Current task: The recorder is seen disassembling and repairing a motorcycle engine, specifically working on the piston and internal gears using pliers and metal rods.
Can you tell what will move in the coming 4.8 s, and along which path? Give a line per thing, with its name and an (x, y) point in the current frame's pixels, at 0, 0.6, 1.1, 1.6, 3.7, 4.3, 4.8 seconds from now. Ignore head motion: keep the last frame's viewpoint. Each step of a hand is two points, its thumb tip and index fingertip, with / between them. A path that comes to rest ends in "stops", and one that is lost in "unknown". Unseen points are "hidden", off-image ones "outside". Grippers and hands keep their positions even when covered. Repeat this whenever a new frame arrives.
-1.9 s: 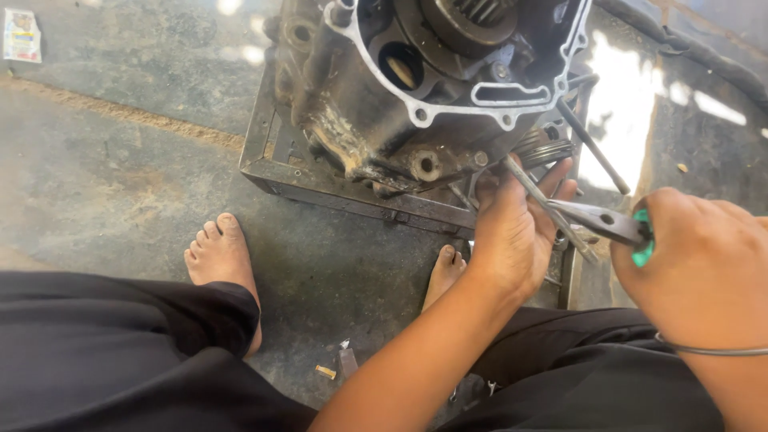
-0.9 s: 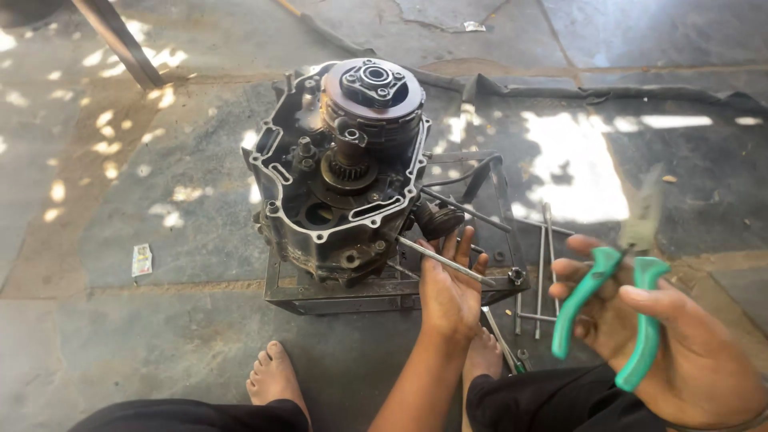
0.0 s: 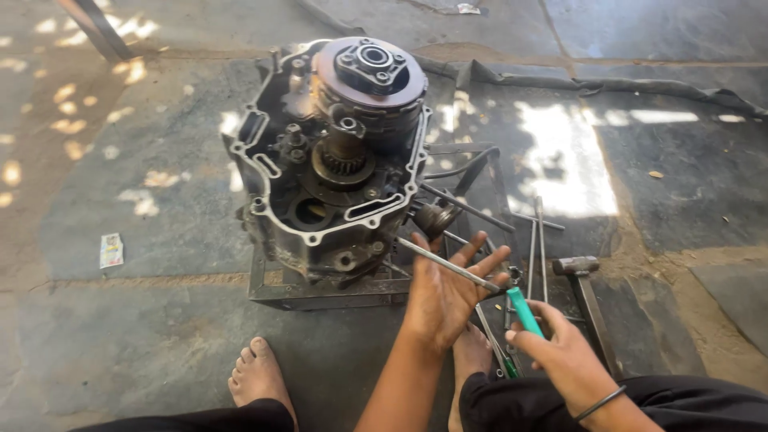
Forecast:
green-handled needle-nose pliers: (515, 295) (481, 277) (496, 260) (492, 262) hidden hidden hidden
engine piston: (438, 217) (429, 229) (434, 220) (424, 221) (437, 218) (425, 225) (448, 207)
left hand: (407, 239)/(444, 228) (403, 240)/(434, 228) (406, 236)/(436, 225) (400, 236)/(432, 222) (393, 236)/(444, 220) (384, 241)/(441, 223) (414, 223)/(464, 211)
right hand: (509, 331)/(514, 310) (490, 308)/(485, 283) (501, 301)/(500, 263) (503, 308)/(500, 260) unknown

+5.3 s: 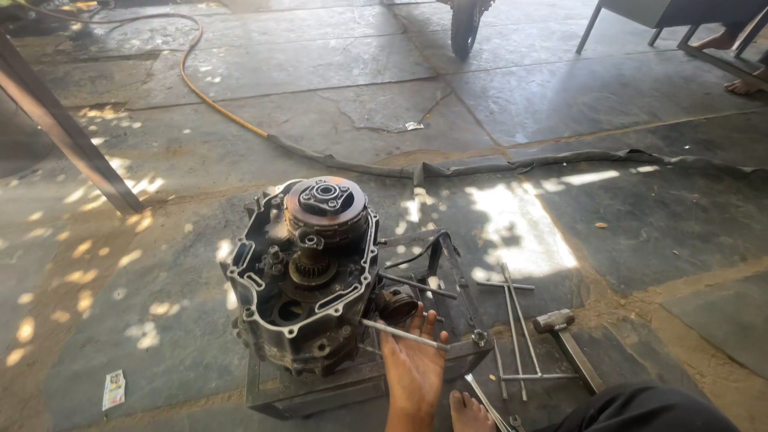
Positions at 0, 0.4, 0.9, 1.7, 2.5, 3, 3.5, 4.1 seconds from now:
green-handled needle-nose pliers: hidden hidden (617, 333) (407, 308) (408, 307) (436, 294) (406, 316) (400, 314)
engine piston: (398, 306) (398, 317) (399, 318) (389, 323) (399, 326) (408, 330) (394, 328) (396, 324)
left hand: (380, 327)/(409, 312) (378, 338)/(406, 321) (383, 341)/(411, 325) (371, 346)/(402, 324) (382, 345)/(406, 326) (386, 347)/(412, 330) (374, 346)/(404, 327) (376, 345)/(401, 326)
right hand: (616, 337)/(612, 320) (597, 355)/(593, 341) (584, 360)/(579, 348) (426, 333)/(400, 259) (424, 300)/(428, 295) (452, 274)/(437, 256) (424, 309)/(420, 273) (412, 315)/(413, 273)

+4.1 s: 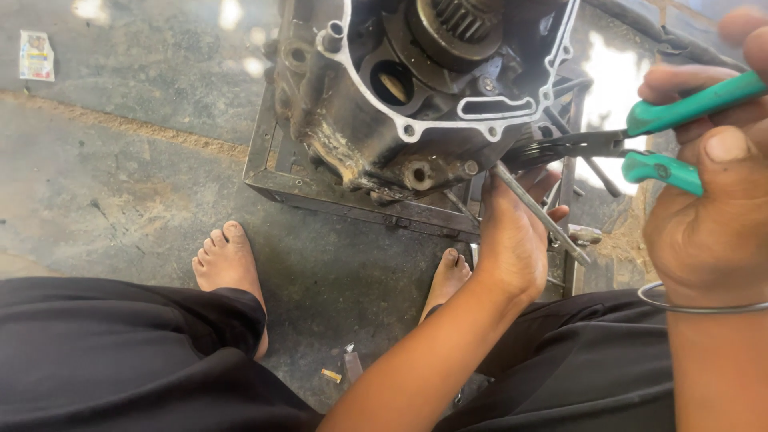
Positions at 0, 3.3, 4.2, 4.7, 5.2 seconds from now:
green-handled needle-nose pliers: (642, 143) hidden outside outside (744, 155)
left hand: (492, 164)/(522, 156) (548, 161)/(538, 150) (546, 161)/(552, 146) (543, 159)/(547, 146) (549, 164)/(555, 149)

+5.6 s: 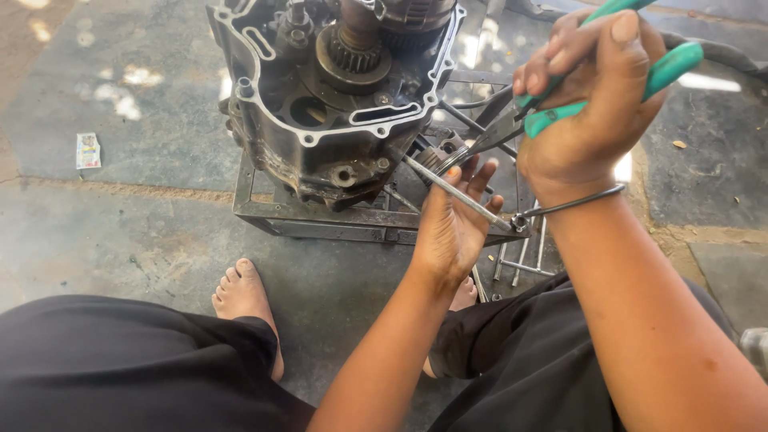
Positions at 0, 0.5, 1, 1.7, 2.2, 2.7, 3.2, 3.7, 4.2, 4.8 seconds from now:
green-handled needle-nose pliers: (534, 112) (534, 103) (525, 106) (501, 106) (493, 101) (494, 109) (529, 108) (540, 99) (531, 92) (512, 89)
left hand: (453, 168)/(463, 156) (450, 164)/(465, 154) (452, 163)/(467, 154) (447, 161)/(462, 154) (448, 160)/(462, 150) (444, 157)/(460, 151) (441, 159)/(457, 151) (439, 156)/(451, 152) (437, 159)/(454, 149) (438, 165)/(458, 156)
right hand: (629, 37)/(573, 79) (613, 23)/(576, 83) (578, 35)/(554, 91) (503, 52)/(503, 93) (487, 49)/(490, 85) (488, 62)/(487, 93) (544, 59)/(528, 77) (595, 52)/(572, 66) (607, 28)/(558, 39) (543, 9)/(526, 43)

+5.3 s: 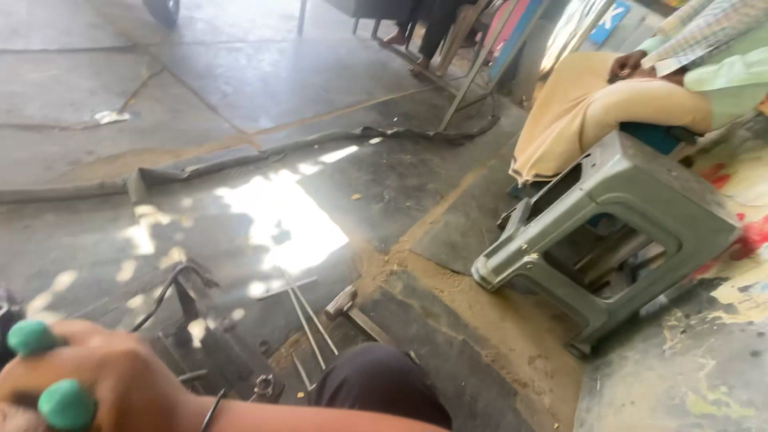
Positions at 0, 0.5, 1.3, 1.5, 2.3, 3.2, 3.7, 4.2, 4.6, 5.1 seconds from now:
green-handled needle-nose pliers: (50, 378) (173, 316) (217, 301) (208, 307) (191, 316) (182, 317) (192, 324) (185, 359) (222, 365) (282, 264)
engine piston: (159, 372) (177, 369) (169, 378) (171, 376) (166, 374) (167, 366) (175, 354) (180, 358) (188, 355) (194, 346)
left hand: (191, 337)/(222, 314) (134, 391)/(160, 359) (143, 392)/(175, 358) (144, 390)/(177, 353) (137, 393)/(158, 364) (126, 402)/(181, 345) (139, 390)/(191, 328) (142, 394)/(194, 331) (154, 378)/(204, 335) (156, 382)/(213, 327)
right hand: (124, 289)/(133, 266) (135, 323)/(149, 326) (224, 255)/(229, 277) (225, 261)/(218, 269) (207, 287)/(166, 265) (201, 303)/(158, 280) (204, 296)/(184, 244) (203, 323)/(163, 278) (219, 355)/(212, 314) (313, 263)/(304, 253)

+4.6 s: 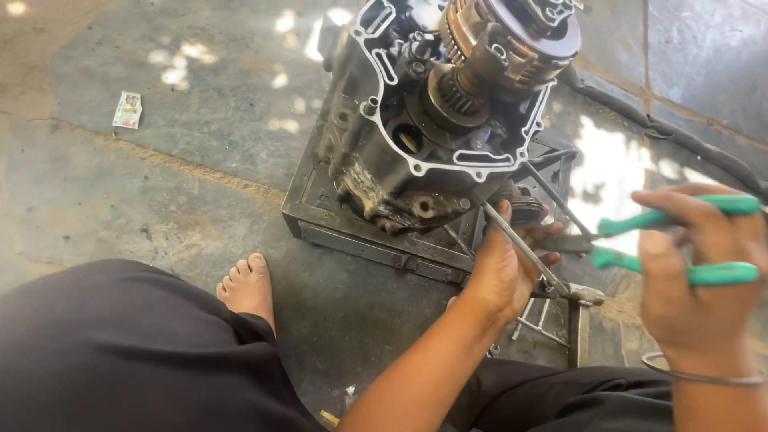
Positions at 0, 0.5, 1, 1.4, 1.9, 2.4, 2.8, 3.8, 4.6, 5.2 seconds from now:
green-handled needle-nose pliers: (612, 242) (712, 224) (597, 280) (575, 294) (590, 292) (535, 290) (533, 287) (583, 268) (571, 263) (574, 274)
engine piston: (520, 210) (520, 208) (508, 196) (504, 209) (509, 204) (506, 199) (507, 200) (505, 200) (505, 213) (500, 224)
left hand: (497, 201)/(535, 209) (485, 204)/(535, 210) (473, 203)/(530, 205) (473, 206)/(537, 206) (481, 201)/(525, 210) (474, 200)/(521, 216) (473, 198)/(519, 212) (474, 203)/(519, 212) (480, 210)/(517, 211) (475, 214)/(505, 221)
right hand: (643, 237)/(644, 205) (753, 251)/(749, 236) (603, 337)/(612, 322) (605, 340)/(654, 317) (704, 365)/(669, 333) (581, 312)/(543, 293) (548, 326)/(553, 294) (562, 302)/(592, 263) (561, 298)/(592, 253) (556, 311)/(580, 275)

